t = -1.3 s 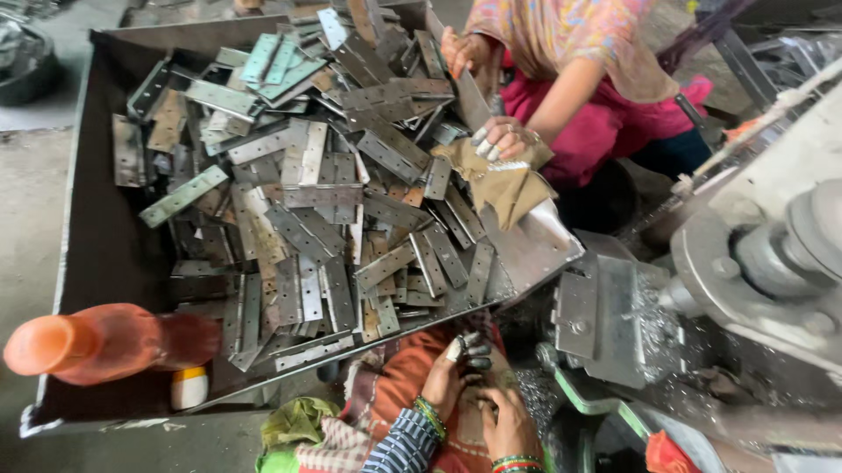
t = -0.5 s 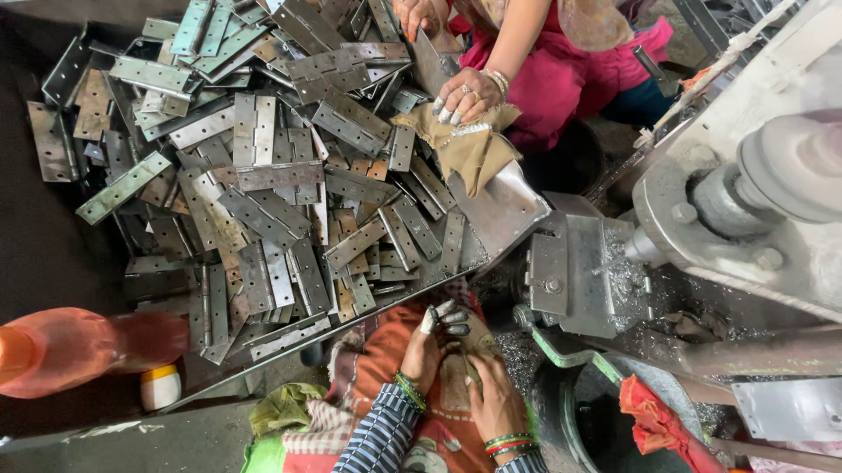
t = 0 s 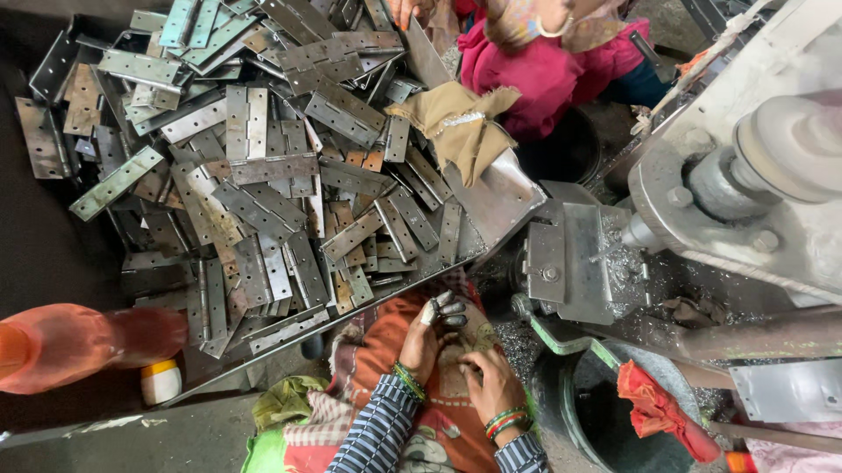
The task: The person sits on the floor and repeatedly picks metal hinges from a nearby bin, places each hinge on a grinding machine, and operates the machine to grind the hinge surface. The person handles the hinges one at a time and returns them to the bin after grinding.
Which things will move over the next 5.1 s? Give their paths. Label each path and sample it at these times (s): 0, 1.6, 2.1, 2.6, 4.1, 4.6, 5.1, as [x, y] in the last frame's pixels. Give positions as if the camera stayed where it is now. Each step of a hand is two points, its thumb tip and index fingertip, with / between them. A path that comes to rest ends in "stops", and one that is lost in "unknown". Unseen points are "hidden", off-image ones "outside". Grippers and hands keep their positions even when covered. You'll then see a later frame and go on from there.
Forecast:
steel hinge: [351, 235] [351, 235] [351, 235] [351, 235] [351, 235] [347, 206] [343, 176]
left hand: [432, 311]/[449, 295] [460, 268]/[472, 257] [460, 252]/[472, 243] [459, 219]/[469, 211] [516, 217]/[509, 204] [396, 156]/[392, 142] [363, 181]/[352, 159]
right hand: [463, 368]/[466, 361] [502, 327]/[500, 321] [735, 270]/[741, 261] [741, 228]/[778, 218] [527, 264]/[524, 256] [470, 273]/[465, 270] [445, 307]/[439, 302]

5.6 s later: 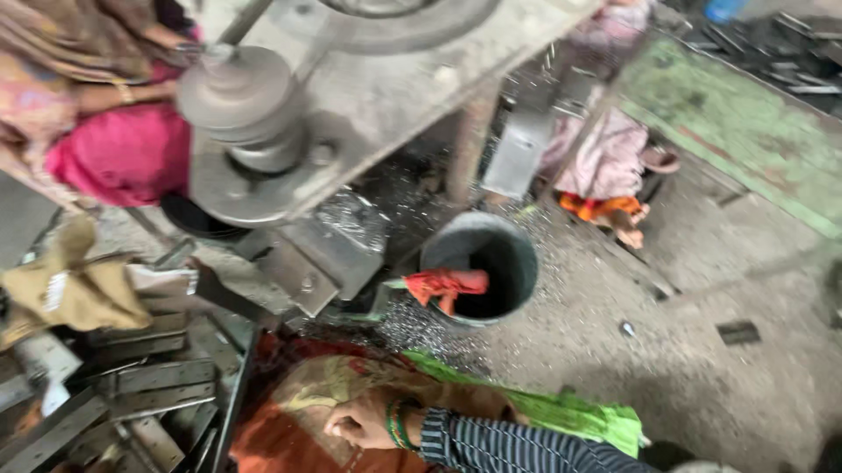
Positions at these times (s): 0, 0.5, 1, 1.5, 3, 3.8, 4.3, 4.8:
machine lever with red cloth grip: [434, 285] [434, 285] [457, 70] [446, 109] [448, 107] [449, 124] [453, 132] [463, 108]
steel hinge: [276, 224] [334, 92] [359, 67] [354, 55] [350, 57] [351, 58] [343, 57] [392, 67]
left hand: [237, 307]/[218, 304] [350, 107]/[325, 103] [388, 65]/[371, 65] [381, 57]/[353, 51] [369, 62]/[349, 54] [358, 70]/[350, 60] [347, 67]/[339, 56] [404, 89]/[383, 75]
right hand: [335, 436]/[329, 436] [454, 135]/[446, 133] [464, 83]/[466, 64] [442, 119]/[448, 109] [450, 120]/[456, 117] [444, 132]/[448, 126] [450, 136]/[452, 130] [461, 121]/[470, 117]

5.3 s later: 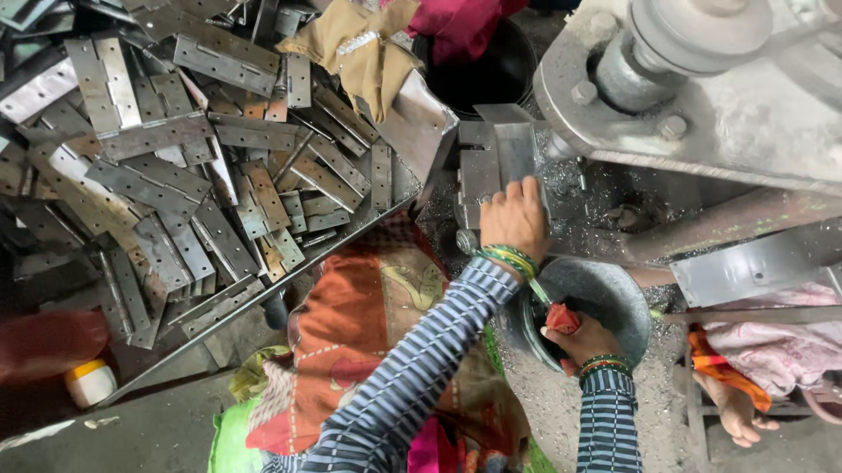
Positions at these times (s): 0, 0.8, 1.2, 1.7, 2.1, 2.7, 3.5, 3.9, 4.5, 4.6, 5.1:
machine lever with red cloth grip: [560, 319] [542, 306] [553, 313] [557, 315] [556, 320] [557, 330] [586, 296] [553, 303] [592, 343] [592, 346] [579, 297]
steel hinge: [524, 191] [514, 177] [515, 176] [516, 167] [514, 165] [518, 152] hidden hidden hidden hidden hidden
rust-tinted steel hinge: [264, 197] [264, 197] [264, 197] [264, 197] [264, 197] [264, 197] [264, 197] [282, 161] [293, 185] [296, 182] [424, 157]
left hand: [541, 227]/[529, 203] [513, 221]/[509, 182] [521, 209]/[512, 178] [515, 199]/[513, 170] [505, 191]/[509, 167] [516, 214]/[516, 200] [362, 195]/[342, 165] [287, 169]/[274, 170] [307, 211]/[303, 213] [311, 209]/[306, 212] [446, 180]/[435, 162]
right hand: [545, 334]/[565, 322] [526, 311]/[539, 305] [539, 318]/[553, 315] [544, 329]/[558, 324] [540, 331]/[554, 327] [538, 336]/[556, 328] [554, 292]/[571, 285] [536, 308]/[555, 302] [575, 352]/[595, 342] [576, 356]/[595, 345] [562, 308]/[581, 302]

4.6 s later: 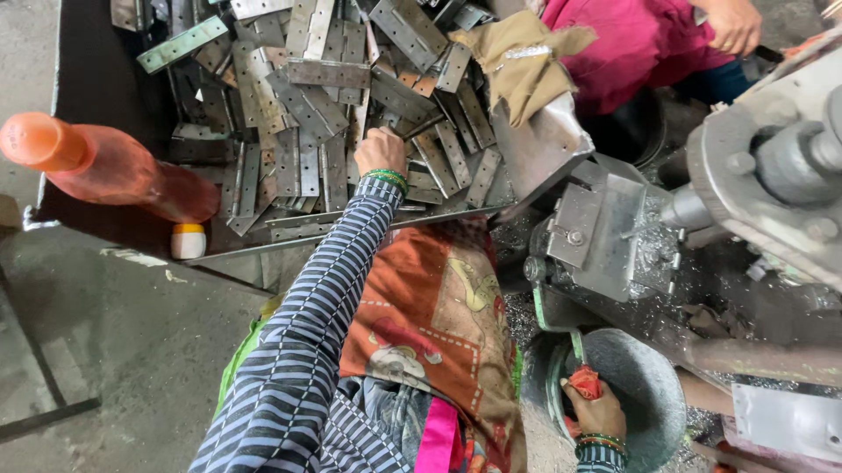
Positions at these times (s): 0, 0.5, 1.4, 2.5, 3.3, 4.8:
machine lever with red cloth grip: [584, 382] [591, 331] [597, 320] [606, 334] [585, 339] [613, 347]
rust-tinted steel hinge: [379, 134] [506, 138] [607, 207] [610, 202] [618, 187] [621, 230]
left hand: [386, 140]/[380, 141] [512, 151]/[509, 131] [614, 230]/[609, 190] [595, 221]/[605, 201] [606, 209]/[612, 194] [618, 253]/[612, 220]
right hand: [563, 383]/[588, 385] [570, 332]/[591, 337] [578, 317]/[594, 323] [590, 339]/[607, 341] [568, 342]/[581, 346] [593, 348]/[611, 356]

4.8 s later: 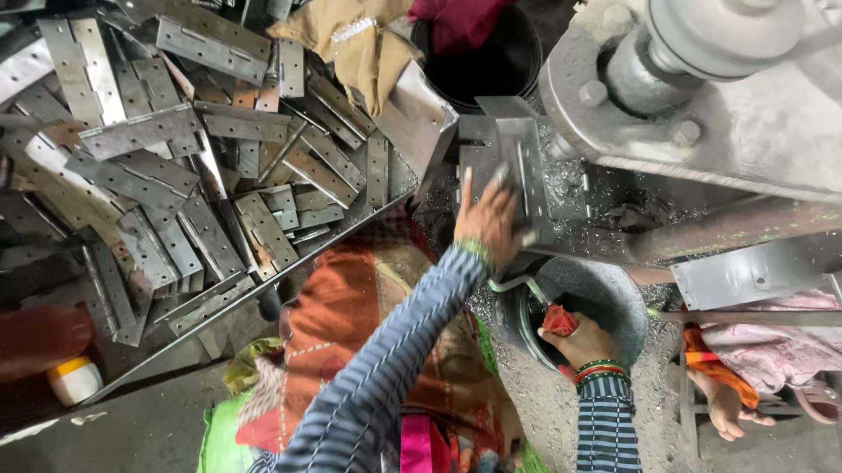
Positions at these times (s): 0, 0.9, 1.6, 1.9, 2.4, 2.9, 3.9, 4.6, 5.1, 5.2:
machine lever with red cloth grip: [558, 321] [552, 325] [544, 326] [555, 323] [561, 323] [552, 331] [549, 334] [557, 336] [557, 343] [557, 344]
rust-tinted steel hinge: [526, 194] [518, 213] [523, 204] [523, 203] [521, 210] [520, 205] [528, 190] [531, 175] [537, 165] [535, 168]
left hand: [527, 234]/[510, 198] [549, 266]/[530, 222] [525, 252]/[514, 200] [533, 248]/[514, 202] [515, 252]/[513, 217] [516, 247]/[515, 214] [520, 235]/[520, 208] [523, 207]/[524, 182] [523, 208]/[528, 190] [529, 223]/[531, 209]
right hand: [540, 332]/[560, 328] [530, 334]/[554, 329] [530, 334]/[547, 326] [534, 340]/[556, 322] [545, 339]/[564, 335] [536, 341]/[553, 334] [533, 338]/[547, 332] [544, 343]/[558, 338] [543, 349]/[553, 341] [547, 350]/[559, 343]

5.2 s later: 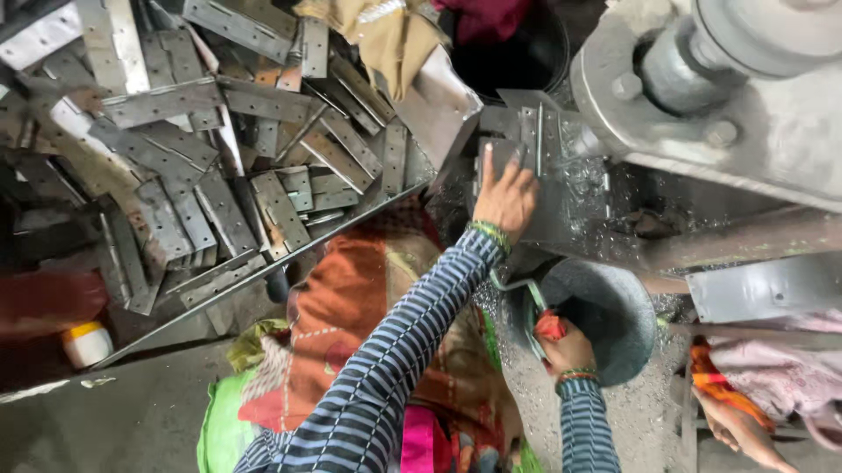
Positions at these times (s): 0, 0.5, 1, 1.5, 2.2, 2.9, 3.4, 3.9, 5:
machine lever with red cloth grip: [549, 326] [567, 321] [542, 304] [560, 307] [545, 307] [567, 306] [553, 301] stops
steel hinge: [349, 139] [349, 139] [334, 121] [355, 129] [369, 142] [522, 187] [540, 161] [544, 148] [546, 114]
left hand: [526, 196]/[531, 183] [528, 225]/[529, 198] [347, 144]/[355, 113] [365, 154]/[362, 137] [377, 171]/[362, 160] [531, 238]/[530, 198] [534, 212]/[535, 173] [542, 195]/[536, 162] [537, 148]/[541, 121]
right hand: [537, 330]/[551, 325] [547, 328]/[567, 322] [521, 310]/[542, 307] [540, 315]/[559, 312] [527, 312]/[547, 310] [546, 316]/[567, 313] [537, 306]/[552, 298] [535, 316]/[550, 307] [543, 304]/[555, 302]

